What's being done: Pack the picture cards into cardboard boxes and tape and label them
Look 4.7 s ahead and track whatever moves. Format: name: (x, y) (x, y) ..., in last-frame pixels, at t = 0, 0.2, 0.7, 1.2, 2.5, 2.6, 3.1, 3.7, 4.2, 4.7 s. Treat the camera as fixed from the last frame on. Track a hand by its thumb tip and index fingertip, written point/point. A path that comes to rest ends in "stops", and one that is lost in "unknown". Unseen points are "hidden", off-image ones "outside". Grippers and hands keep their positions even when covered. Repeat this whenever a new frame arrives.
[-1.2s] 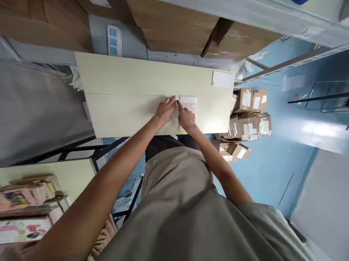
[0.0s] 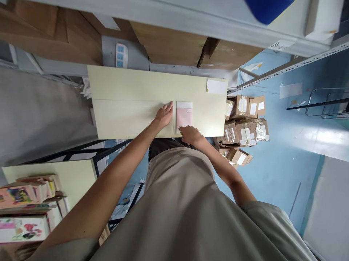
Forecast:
yellow and black utility knife: (188, 121) (190, 124) (206, 2) outside outside stops
pink picture card pack in white wrap: (184, 116) (184, 116) (184, 116) (184, 116) (185, 117) (186, 115) (192, 105) (186, 100) (185, 113) (186, 114)
left hand: (169, 116)/(174, 105) (170, 118)/(173, 103) (194, 78)/(195, 17) (193, 70)/outside (184, 126)/(182, 121) (181, 122)/(179, 117) (188, 108)/(183, 114) (181, 112)/(182, 110) (188, 119)/(186, 107) (181, 119)/(179, 110)
right hand: (186, 138)/(181, 133) (189, 126)/(186, 115) (209, 27)/outside outside (181, 118)/(186, 120) (184, 115)/(187, 117) (199, 110)/(192, 106) (186, 110)/(182, 109) (196, 108)/(195, 118) (204, 111)/(195, 115)

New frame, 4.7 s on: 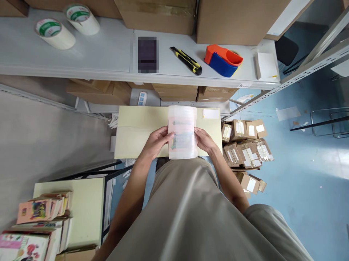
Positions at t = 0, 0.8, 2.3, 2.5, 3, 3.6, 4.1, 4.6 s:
pink picture card pack in white wrap: (183, 133) (171, 127) (131, 122) (125, 122) (129, 123) stops
left hand: (175, 134)/(176, 129) (172, 141)/(172, 130) (119, 125)/(122, 117) (101, 132)/(110, 131) (48, 236)/(71, 220) outside outside outside
right hand: (194, 129)/(190, 134) (172, 135)/(167, 135) (125, 123)/(129, 121) (114, 130)/(119, 128) (86, 199)/(97, 190) outside outside outside

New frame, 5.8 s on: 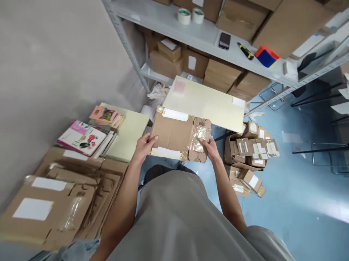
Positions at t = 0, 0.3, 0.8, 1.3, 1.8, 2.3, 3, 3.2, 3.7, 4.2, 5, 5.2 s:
small brown cardboard box: (181, 136) (199, 127) (208, 107) (210, 97) (211, 96) (216, 95) (212, 94) (212, 96) (213, 94) stops
strip of old tape with white label: (175, 115) (195, 110) (205, 94) hidden hidden hidden hidden hidden hidden hidden (216, 94) (216, 92)
left hand: (160, 136)/(157, 135) (183, 125)/(178, 125) (193, 101)/(189, 102) (198, 90)/(195, 92) (202, 92)/(203, 92) (208, 87)/(207, 89) (205, 81)/(201, 87) (205, 84)/(201, 90) (208, 85)/(201, 91) (204, 87)/(200, 90) (207, 89)/(204, 90) (207, 90)/(204, 89)
right hand: (200, 139)/(202, 136) (215, 132)/(216, 132) (222, 111)/(222, 113) (223, 100)/(223, 104) (224, 102)/(224, 97) (231, 95)/(228, 95) (227, 94)/(224, 93) (227, 96)/(224, 97) (228, 90)/(224, 94) (228, 93)/(227, 97) stops

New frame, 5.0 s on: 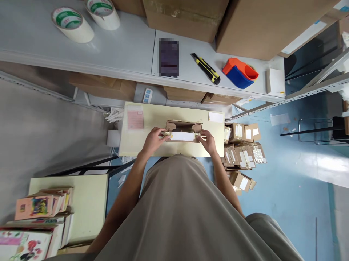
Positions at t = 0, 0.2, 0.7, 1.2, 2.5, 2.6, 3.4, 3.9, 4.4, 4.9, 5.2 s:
small brown cardboard box: (183, 131) (183, 131) (183, 131) (183, 133) (183, 127) (183, 126) (178, 133) (179, 135) stops
strip of old tape with white label: (183, 136) (182, 136) (175, 138) (186, 139) (202, 134) (205, 134) (209, 134) (204, 137) stops
left hand: (170, 135)/(166, 132) (170, 135)/(166, 131) (164, 140)/(167, 134) (167, 138)/(165, 139) (167, 133)/(166, 134) (169, 133)/(168, 135) (161, 135)/(158, 136) (163, 132)/(159, 131) (167, 126)/(165, 127) (168, 128)/(167, 130) (166, 129)/(165, 132)
right hand: (197, 135)/(197, 134) (197, 135)/(198, 133) (177, 139)/(177, 140) (169, 142)/(171, 144) (214, 135)/(213, 139) (217, 134)/(216, 138) (212, 142)/(213, 142) (203, 124)/(202, 120) (167, 122)/(166, 125) (165, 124)/(168, 128) (184, 115)/(182, 117)

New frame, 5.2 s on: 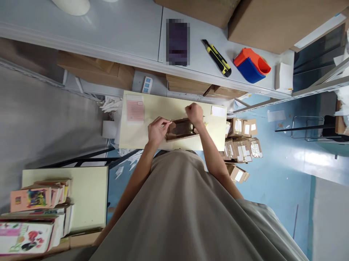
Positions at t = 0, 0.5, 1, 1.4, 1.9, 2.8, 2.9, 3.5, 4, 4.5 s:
small brown cardboard box: (181, 130) (184, 128) (185, 128) (186, 129) (189, 134) (192, 134) (190, 135) (185, 132) (184, 137) (184, 137)
strip of old tape with white label: (208, 132) (208, 132) (208, 132) (208, 132) (208, 132) (208, 132) (208, 132) (208, 132) (206, 128) (216, 123)
strip of old tape with white label: hidden hidden hidden hidden hidden (202, 124) (203, 122) (163, 110) (142, 108) (176, 115)
left hand: (171, 122)/(169, 125) (173, 121)/(171, 123) (172, 121)/(169, 121) (172, 120)/(167, 115) (178, 123)/(174, 119) (199, 124)/(203, 126) (200, 124)/(201, 127) (154, 104)/(154, 106) (139, 106)/(135, 100) (177, 108)/(171, 106)
right hand: (189, 107)/(186, 110) (216, 107)/(213, 111) (206, 118)/(206, 117) (208, 120)/(205, 122) (200, 123)/(198, 125) (202, 128)/(203, 127) (202, 128)/(200, 129) (206, 132)/(203, 133) (208, 128)/(208, 129) (214, 131)/(212, 130)

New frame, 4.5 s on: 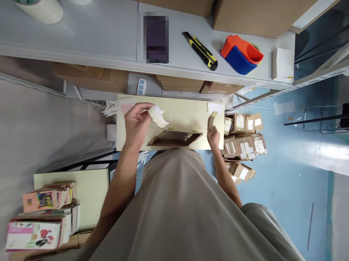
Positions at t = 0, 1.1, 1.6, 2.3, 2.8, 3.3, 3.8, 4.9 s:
small brown cardboard box: (174, 138) (174, 138) (174, 138) (177, 128) (179, 127) (181, 125) (180, 128) (184, 129)
strip of old tape with white label: (212, 120) (282, 107) hidden hidden hidden hidden hidden hidden
left hand: (157, 110)/(153, 107) (204, 126)/(202, 118) (155, 133)/(150, 128) (158, 125)/(161, 123) (164, 128)/(160, 128) (165, 134)/(166, 128) (166, 129)/(165, 122) (179, 116)/(179, 113)
right hand: (210, 130)/(208, 129) (306, 113)/(285, 109) (207, 136)/(204, 132) (198, 126)/(197, 121) (196, 129)/(199, 123) (195, 135)/(195, 127) (194, 130)/(196, 122) (208, 115)/(207, 108)

